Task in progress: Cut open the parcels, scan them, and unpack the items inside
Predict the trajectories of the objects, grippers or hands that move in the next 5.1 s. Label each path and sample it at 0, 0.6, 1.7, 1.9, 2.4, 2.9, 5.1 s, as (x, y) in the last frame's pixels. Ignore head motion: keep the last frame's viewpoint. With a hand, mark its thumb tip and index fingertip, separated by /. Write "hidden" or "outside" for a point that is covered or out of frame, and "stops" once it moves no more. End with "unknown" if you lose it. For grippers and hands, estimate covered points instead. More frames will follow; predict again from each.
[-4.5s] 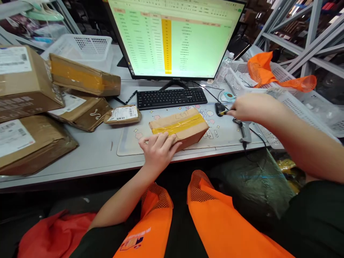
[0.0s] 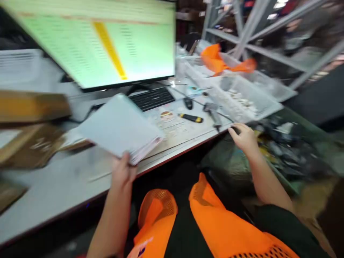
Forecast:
flat white box: (121, 128) (112, 136) (128, 128) (124, 130) (127, 129) (130, 142) hidden
grey barcode scanner: (212, 113) (214, 109) (184, 139) (192, 127) (189, 129) (201, 112) (171, 138)
small brown taped parcel: (74, 140) (74, 140) (74, 140) (74, 140) (74, 140) (74, 140) (133, 140)
left hand: (132, 144)/(130, 135) (123, 153)/(102, 146) (138, 142)/(112, 142) (133, 143)/(108, 144) (136, 141)/(113, 143) (119, 157)/(117, 152) (134, 148)/(110, 139)
right hand: (227, 128)/(227, 126) (208, 117)/(211, 116) (185, 148)/(179, 141) (190, 136)/(188, 130) (184, 140)/(182, 134) (200, 112)/(205, 113) (172, 154)/(165, 145)

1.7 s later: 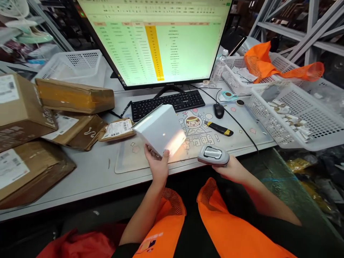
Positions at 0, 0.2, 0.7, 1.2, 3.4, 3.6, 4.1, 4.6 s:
flat white box: (160, 132) (157, 133) (159, 132) (159, 145) hidden hidden hidden hidden
grey barcode scanner: (213, 156) (225, 143) (221, 145) (236, 124) (200, 153) (219, 144) (246, 130) (246, 130)
small brown taped parcel: (118, 130) (118, 130) (118, 130) (118, 130) (162, 142) (157, 145) (147, 165) (146, 161)
left hand: (167, 149)/(145, 141) (163, 148)/(142, 142) (166, 147)/(145, 142) (149, 160)/(147, 150) (162, 152)/(144, 138) (156, 153)/(140, 141) (137, 171)/(138, 158) (156, 170)/(146, 156)
right hand: (212, 167)/(207, 156) (220, 153)/(218, 145) (213, 157)/(211, 148) (235, 124)/(240, 126) (199, 170)/(192, 157) (219, 151)/(217, 145) (205, 120)/(207, 118) (185, 107)/(188, 104)

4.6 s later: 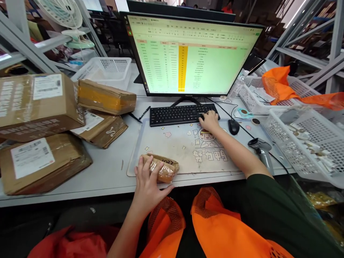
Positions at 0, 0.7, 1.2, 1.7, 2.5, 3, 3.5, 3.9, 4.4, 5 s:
black and yellow utility knife: hidden (202, 172) (195, 161) (221, 161) (180, 181) (180, 180) (188, 161) (190, 170) (172, 183) (215, 141)
small brown taped parcel: (161, 168) (172, 160) (172, 162) (159, 169) (156, 172) (157, 170) (156, 170) (162, 167) stops
left hand: (169, 179)/(164, 163) (179, 165)/(171, 149) (177, 165)/(171, 152) (159, 177)/(152, 158) (151, 169)/(159, 163) (159, 166)/(165, 159) (156, 168)/(158, 171) (164, 169)/(159, 155) (159, 176)/(156, 161) (163, 173)/(156, 162)
right hand: (202, 118)/(205, 116) (203, 175)/(198, 163) (200, 157)/(197, 148) (219, 163)/(215, 154) (181, 181)/(174, 170) (182, 181)/(176, 170) (190, 160)/(186, 155) (191, 169)/(185, 160) (177, 183)/(173, 171) (210, 145)/(211, 138)

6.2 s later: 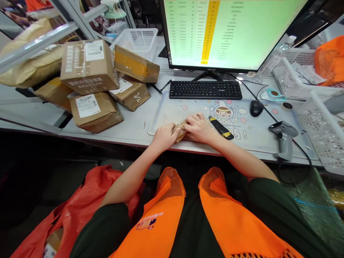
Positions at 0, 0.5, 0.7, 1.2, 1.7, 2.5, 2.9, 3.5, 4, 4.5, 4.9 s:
small brown taped parcel: (180, 131) (181, 137) (184, 142) (179, 149) (180, 134) (175, 134) (173, 138) (161, 113) stops
round pale pink compact: hidden hidden hidden hidden hidden (171, 135) (173, 130) (196, 122) (198, 118) (191, 135) (187, 135)
clear bubble wrap bag: hidden hidden hidden hidden hidden (169, 136) (171, 131) (191, 120) (198, 123) (191, 132) (187, 138)
left hand: (179, 128)/(174, 133) (187, 130)/(181, 128) (190, 131)/(184, 132) (176, 142)/(183, 142) (175, 123)/(180, 119) (164, 139)/(163, 136) (162, 141)/(168, 127) (177, 123)/(177, 115) (197, 105)/(201, 106) (195, 111)/(201, 108) (186, 126)/(186, 127)
right hand: (183, 130)/(186, 128) (187, 130)/(187, 129) (188, 134)/(191, 132) (186, 140)/(187, 141) (192, 135)/(185, 127) (181, 137)/(177, 133) (182, 131)/(180, 127) (204, 121)/(200, 112) (207, 123)/(208, 115) (196, 123)/(193, 122) (194, 128)/(193, 129)

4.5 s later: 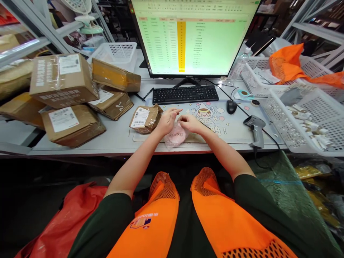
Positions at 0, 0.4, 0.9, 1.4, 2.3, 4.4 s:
round pale pink compact: (175, 136) (173, 137) (178, 112) (182, 110) (179, 116) (194, 131)
clear bubble wrap bag: (175, 133) (173, 140) (177, 109) (180, 106) (186, 97) (327, 189)
left hand: (175, 114)/(182, 110) (170, 129)/(171, 130) (164, 114)/(165, 110) (171, 108)/(174, 106) (185, 90)/(182, 77) (199, 126)/(205, 118)
right hand: (178, 124)/(177, 125) (178, 130)/(177, 131) (181, 102)/(180, 105) (186, 91)/(187, 94) (178, 108)/(179, 95) outside

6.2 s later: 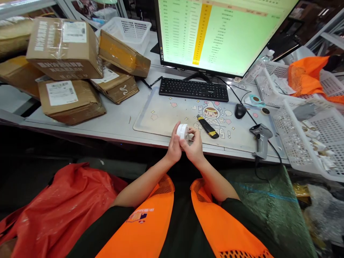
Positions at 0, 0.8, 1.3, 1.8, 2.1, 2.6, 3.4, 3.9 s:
round pale pink compact: (183, 133) (181, 137) (185, 134) (184, 134) (187, 149) (195, 139) (225, 172) (256, 203)
left hand: (174, 128)/(180, 124) (170, 128)/(184, 130) (185, 150)/(181, 131) (175, 134)/(189, 136) (182, 137)/(194, 143) (197, 144)/(194, 130) (223, 183)/(233, 180) (251, 205)/(249, 185)
right hand: (181, 141)/(188, 132) (199, 134)/(195, 129) (195, 134)/(191, 134) (170, 164)/(174, 140) (216, 149)/(205, 128) (201, 145)/(192, 128) (223, 153)/(216, 150) (268, 210)/(259, 196)

